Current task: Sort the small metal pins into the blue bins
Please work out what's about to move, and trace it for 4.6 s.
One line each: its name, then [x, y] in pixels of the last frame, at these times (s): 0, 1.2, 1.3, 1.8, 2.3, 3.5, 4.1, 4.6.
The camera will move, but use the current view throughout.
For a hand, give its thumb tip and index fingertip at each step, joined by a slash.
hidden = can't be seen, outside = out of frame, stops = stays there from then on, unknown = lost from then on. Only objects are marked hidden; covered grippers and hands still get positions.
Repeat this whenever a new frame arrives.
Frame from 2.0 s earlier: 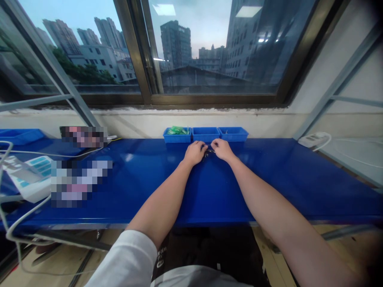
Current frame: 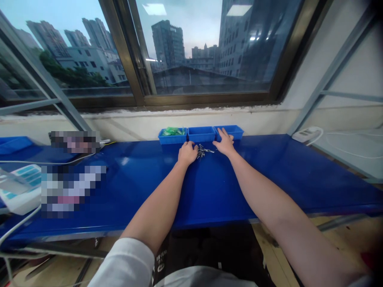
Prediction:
small metal pin: hidden hidden hidden [202, 150] [203, 147] [214, 133] hidden hidden
left hand: [196, 146]/[195, 144] [200, 149]/[199, 150] [200, 149]/[199, 150] [199, 149]/[199, 150] [200, 147]/[202, 148] [196, 143]/[196, 140] [201, 148]/[196, 148] [209, 155]/[199, 146]
right hand: [214, 142]/[217, 129] [204, 149]/[203, 150] [204, 149]/[203, 150] [203, 152]/[202, 152] [204, 146]/[203, 148] [213, 139]/[213, 133] [214, 144]/[217, 132] [208, 148]/[208, 142]

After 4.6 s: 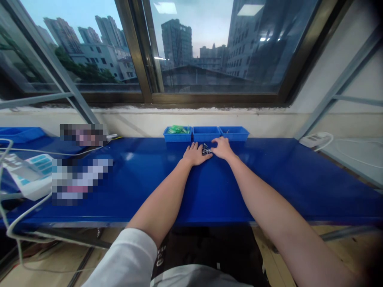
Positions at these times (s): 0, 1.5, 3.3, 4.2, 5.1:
left hand: [213, 155]/[203, 146] [202, 145]/[205, 146] [211, 154]/[202, 146] [208, 146]/[207, 147] [210, 149]/[200, 146]

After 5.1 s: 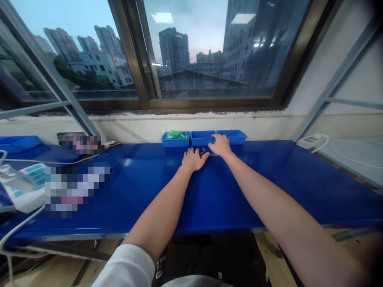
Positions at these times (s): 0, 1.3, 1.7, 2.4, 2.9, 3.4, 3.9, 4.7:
left hand: [208, 153]/[199, 151] [210, 159]/[206, 153] [211, 160]/[205, 153] [211, 158]/[207, 147] [205, 147]/[207, 147] [203, 147]/[206, 146] [203, 147]/[205, 144] [207, 153]/[201, 150]
right hand: [210, 143]/[210, 137] [204, 151]/[204, 150] [206, 153]/[205, 153] [206, 148]/[204, 149] [206, 144]/[205, 144] [206, 147]/[205, 145] [208, 146]/[206, 143] [215, 146]/[218, 136]

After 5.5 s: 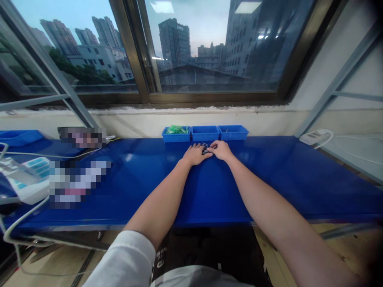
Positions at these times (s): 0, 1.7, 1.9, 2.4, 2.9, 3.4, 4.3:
small metal pin: [208, 148] [220, 134] hidden hidden hidden hidden hidden
left hand: [212, 154]/[206, 148] [198, 144]/[198, 139] [197, 146]/[198, 141] [207, 150]/[204, 145] [206, 150]/[206, 150] [206, 150]/[207, 152] [203, 142]/[206, 142]
right hand: [208, 149]/[210, 147] [226, 128]/[217, 133] unknown

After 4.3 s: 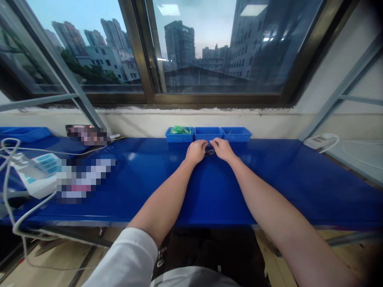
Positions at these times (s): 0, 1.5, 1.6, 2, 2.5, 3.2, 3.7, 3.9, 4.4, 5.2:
small metal pin: [209, 143] hidden [229, 132] hidden hidden hidden hidden hidden hidden hidden
left hand: [206, 143]/[209, 144] [205, 148]/[201, 143] [206, 148]/[201, 144] [210, 150]/[205, 145] [216, 157]/[208, 147] [209, 146]/[209, 146] [208, 146]/[209, 144] [209, 147]/[204, 139] [212, 151]/[205, 146] [215, 156]/[210, 147]

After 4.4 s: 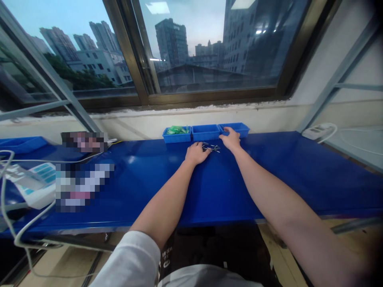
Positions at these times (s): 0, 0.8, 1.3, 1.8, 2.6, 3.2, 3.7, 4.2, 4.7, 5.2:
small metal pin: hidden hidden hidden [206, 141] [207, 140] [209, 141] [209, 141] [218, 132] hidden hidden
left hand: [211, 148]/[204, 144] [214, 154]/[209, 145] [214, 153]/[211, 145] [207, 145]/[209, 141] [204, 141]/[206, 142] [204, 141]/[205, 140] [204, 141]/[205, 143] [198, 144]/[198, 142] [212, 148]/[204, 144] [214, 153]/[205, 145]
right hand: [221, 136]/[223, 128] [209, 147]/[210, 145] [210, 147]/[208, 149] [207, 142]/[207, 142] [208, 140]/[209, 139] [211, 139]/[210, 141] [212, 139]/[210, 141] [222, 136]/[219, 132] [224, 138]/[228, 126] [211, 147]/[210, 142]

